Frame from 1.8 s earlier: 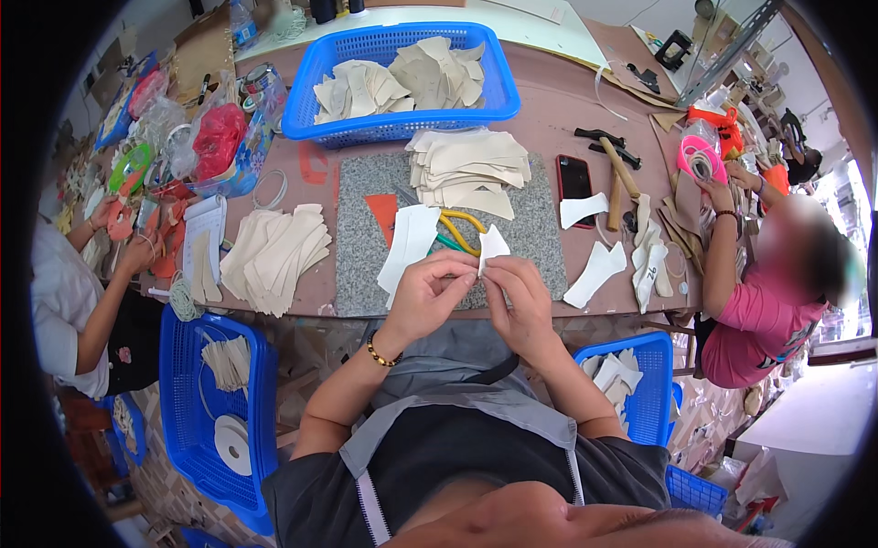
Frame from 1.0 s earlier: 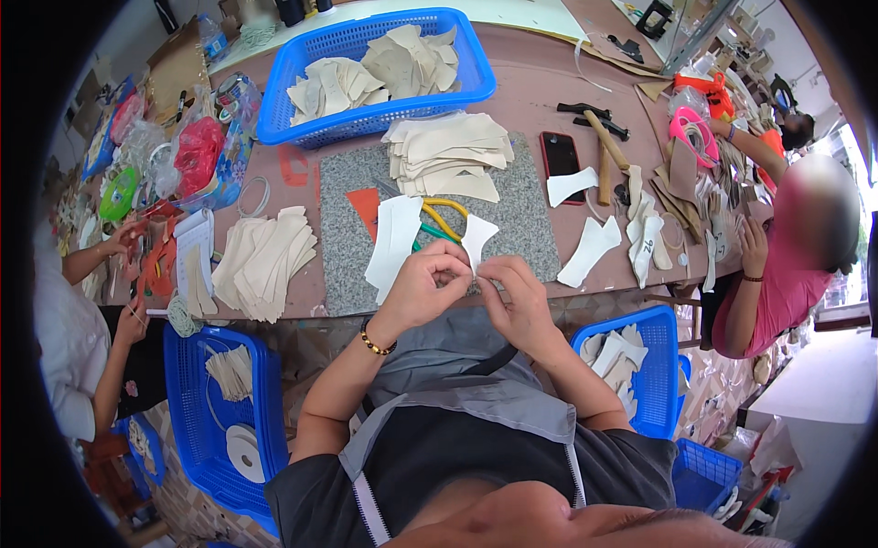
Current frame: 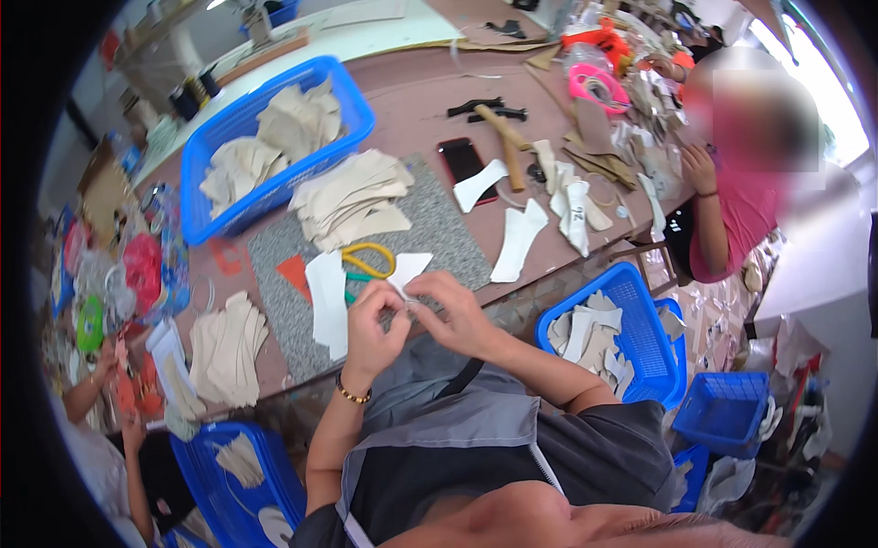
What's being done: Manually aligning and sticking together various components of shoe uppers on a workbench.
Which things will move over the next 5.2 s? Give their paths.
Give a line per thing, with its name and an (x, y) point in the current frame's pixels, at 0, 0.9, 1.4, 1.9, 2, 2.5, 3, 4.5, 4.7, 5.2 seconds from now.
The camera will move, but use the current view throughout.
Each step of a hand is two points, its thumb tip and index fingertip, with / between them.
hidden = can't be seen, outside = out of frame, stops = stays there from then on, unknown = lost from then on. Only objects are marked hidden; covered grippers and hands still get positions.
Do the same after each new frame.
cream shoe upper piece: (405, 273) (399, 278) (412, 289) (414, 287) (412, 292) (357, 260) (346, 184) stops
cream shoe upper piece: hidden (416, 270) (418, 272) (455, 212) (460, 206) (480, 204) (486, 234) (233, 350) stops
small orange fabric piece: hidden hidden hidden (584, 135) (584, 135) (584, 135) (584, 135) (310, 304) (218, 337) (187, 326)
left hand: (407, 312)/(401, 310) (389, 294)/(383, 306) (404, 285)/(400, 302) (399, 317)/(389, 336) (394, 329)/(387, 346) (333, 269)/(352, 263) (322, 202)/(306, 205) (247, 349)/(241, 350) (252, 346)/(244, 349) (254, 343)/(246, 345)
right hand: (417, 304)/(415, 291) (420, 252)/(418, 252) (413, 272)/(415, 260) (473, 176)/(473, 173) (497, 164)/(499, 162) (516, 177)/(526, 175) (493, 211)/(502, 196) (315, 287)/(318, 293) (214, 331)/(220, 332) (234, 276)/(238, 279)

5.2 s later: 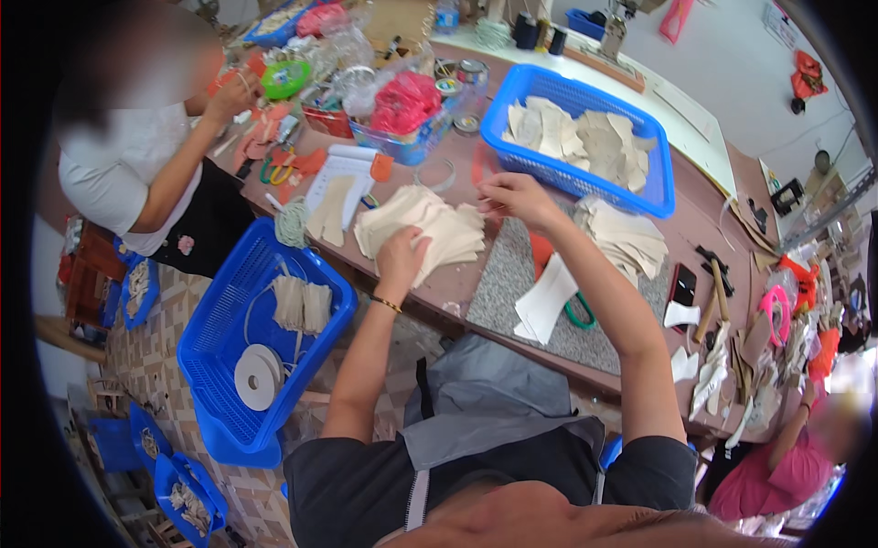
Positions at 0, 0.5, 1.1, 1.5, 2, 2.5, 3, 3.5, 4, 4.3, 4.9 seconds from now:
cream shoe upper piece: (546, 297) (546, 297) (560, 283) (580, 290) (582, 280) (493, 226) (446, 206) (558, 276) (578, 298) (580, 298) (611, 316)
cream shoe upper piece: hidden hidden hidden hidden hidden (461, 220) (417, 202) (530, 273) (568, 284) (592, 291) (656, 298)
cream shoe upper piece: hidden hidden hidden hidden hidden (550, 271) (583, 287) (592, 279) stops
left hand: (429, 238)/(419, 233) (523, 303)/(517, 281) (526, 304)/(535, 288) (571, 299)/(570, 286) (555, 274)/(553, 274) (450, 193)/(456, 196) (407, 184)/(415, 185) (537, 278)/(538, 277) (569, 308)/(566, 305) (570, 307)/(562, 307) (579, 317)/(567, 322)
right hand: (486, 185)/(480, 189) (595, 308)/(595, 299) (569, 288)/(578, 271) (571, 303)/(582, 281) (576, 291)/(576, 289) (574, 312)/(577, 309) (603, 320)/(610, 310) (547, 309)/(559, 282) (583, 300)/(577, 298) (616, 283)/(605, 284) (673, 292)/(673, 291)

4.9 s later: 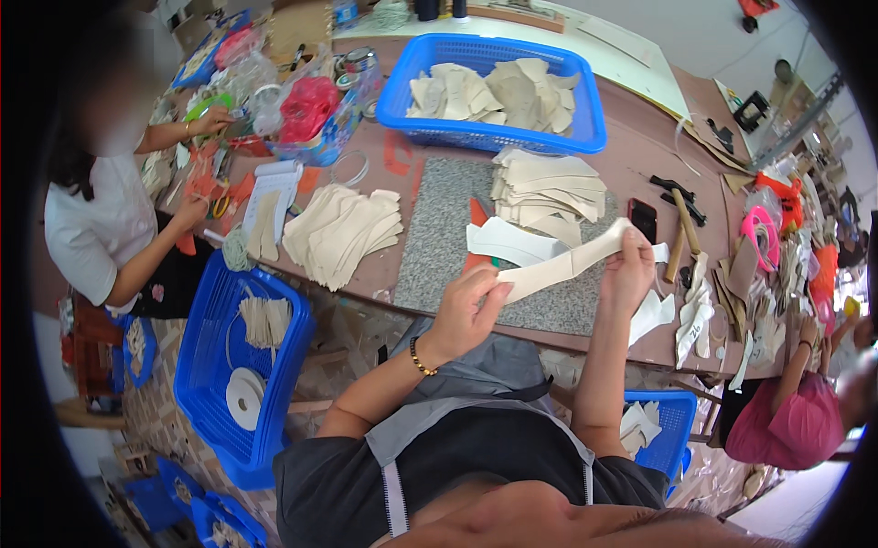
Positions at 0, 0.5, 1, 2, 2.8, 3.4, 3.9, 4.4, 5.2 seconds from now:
cream shoe upper piece: (535, 278) (594, 273) (561, 171) stops
cream shoe upper piece: (601, 247) (728, 300) (693, 309) (354, 231) stops
cream shoe upper piece: (514, 242) (514, 242) (514, 242) (514, 242) (514, 246) (505, 243) (461, 228) (363, 188) (440, 218)
cream shoe upper piece: hidden hidden hidden hidden hidden hidden (464, 229) (363, 188) (522, 244)
cream shoe upper piece: hidden hidden hidden hidden hidden hidden (505, 266) (528, 266) (547, 268)
left hand: (506, 285)/(496, 292) (552, 262)/(560, 265) (532, 158)/(512, 169) (411, 259)/(400, 244) (515, 265)/(512, 228) (494, 262)/(493, 244) (431, 237)/(437, 233) (322, 208)/(329, 205) (403, 219)/(415, 211)
right hand: (625, 236)/(625, 235) (735, 312)/(737, 312) (704, 297)/(710, 292) (558, 260)/(575, 240) (517, 269)/(522, 250) (507, 267)/(510, 252) (528, 253)/(536, 238) (560, 264)/(572, 248) (543, 257)/(546, 268)

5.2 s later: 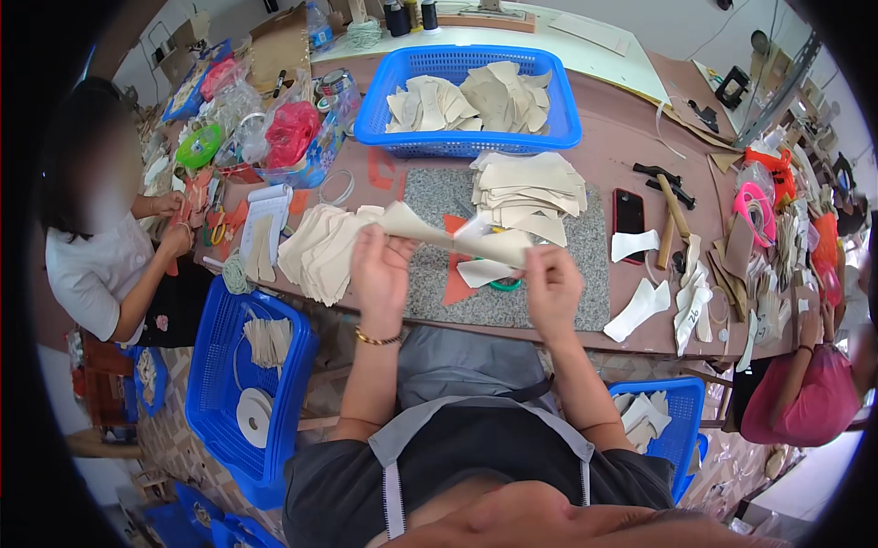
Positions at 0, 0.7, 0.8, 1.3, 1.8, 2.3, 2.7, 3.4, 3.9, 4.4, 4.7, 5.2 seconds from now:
cream shoe upper piece: (418, 229) (463, 171) (550, 155) (540, 180) stops
cream shoe upper piece: (494, 245) (678, 306) (621, 292) (494, 304) (348, 249) (341, 251) stops
cream shoe upper piece: hidden hidden hidden hidden hidden (498, 274) (496, 265) (480, 265) (487, 270) (503, 257) (498, 269) (510, 268)
left hand: (385, 233)/(396, 224) (445, 168)/(441, 162) (507, 148)/(496, 138) (477, 292)/(483, 284) (340, 250)/(336, 241) (485, 279)/(488, 264) (482, 283)/(486, 269) (485, 279)/(479, 277) (482, 276)/(477, 276) (462, 263)/(460, 269) (481, 263)/(473, 278) (492, 273)/(480, 285)
right hand: (524, 256)/(528, 267) (686, 309)/(702, 299) (648, 309)/(667, 292) (534, 290)/(539, 265) (538, 263)/(552, 242) (499, 283)/(504, 269) (496, 281)/(501, 276) (489, 285)/(495, 280) (490, 282)/(491, 277) (522, 249)/(520, 253) (497, 270)/(502, 260) (502, 267)/(496, 262)

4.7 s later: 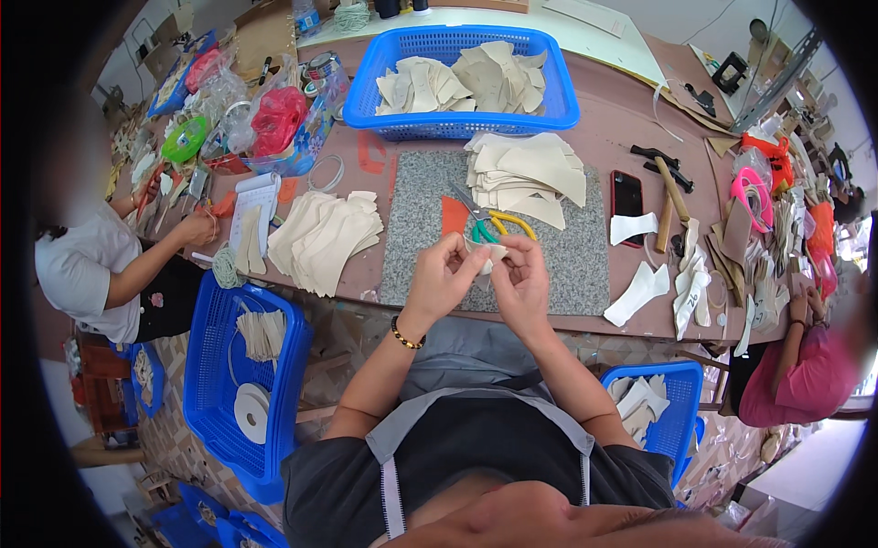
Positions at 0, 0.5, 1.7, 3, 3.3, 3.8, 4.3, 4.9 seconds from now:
cream shoe upper piece: (481, 253) (492, 258) (535, 157) (534, 164) stops
cream shoe upper piece: (495, 253) (507, 251) (618, 280) (333, 244) stops
white shoe upper piece: (634, 226) (634, 226) (634, 226) (633, 217) (499, 285) (467, 275) (469, 272) (473, 310)
left hand: (478, 248)/(470, 263) (490, 257)/(477, 270) (493, 158)/(480, 149) (323, 253)/(321, 252) (483, 276)/(479, 267) (465, 258)/(462, 252) (460, 261)/(459, 255) (469, 263)/(466, 258)
right hand: (495, 255)/(500, 244) (499, 252)/(493, 246) (646, 268)/(650, 260) (644, 219)/(642, 208) (524, 253)/(524, 236) (474, 268)/(467, 236) (478, 276)/(471, 237) (483, 270)/(474, 247)

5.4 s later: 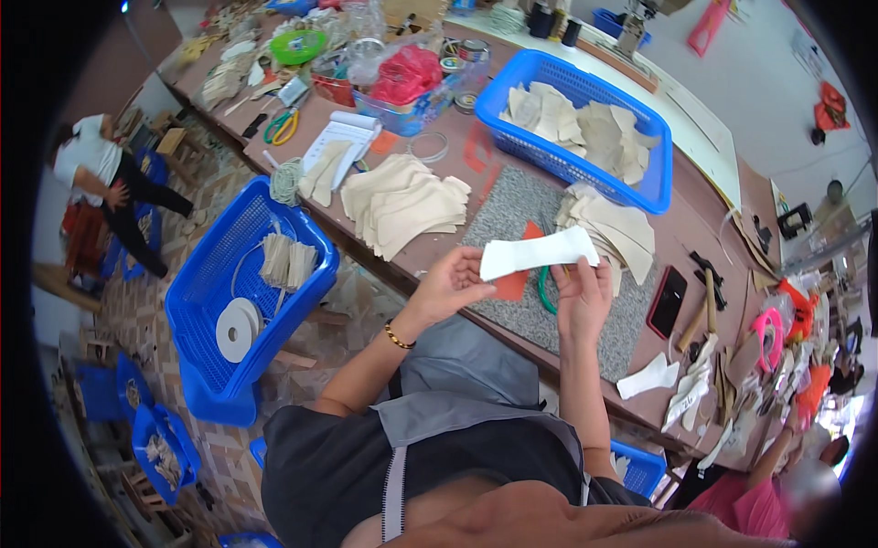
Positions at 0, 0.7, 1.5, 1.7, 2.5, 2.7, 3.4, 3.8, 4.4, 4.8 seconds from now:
white shoe upper piece: (539, 253) (508, 264) (523, 272) (522, 270) (552, 276) (549, 276) (536, 251) (537, 267) (529, 315) (506, 317)
left hand: (496, 290)/(491, 256) (488, 277)/(495, 267) (497, 280)/(511, 273) (495, 282)/(510, 272) (498, 291)/(505, 280) (495, 287)/(503, 279) (508, 285)/(506, 279) (523, 294)/(513, 288) (484, 319)/(472, 316) (459, 306)/(449, 318)
right hand: (585, 261)/(589, 252) (498, 292)/(502, 283) (522, 285)/(513, 283) (523, 283)/(512, 284) (508, 299)/(511, 292) (509, 299)/(513, 295) (515, 287)/(522, 276) (532, 292)/(532, 281) (539, 324)/(538, 317) (535, 326)/(528, 322)

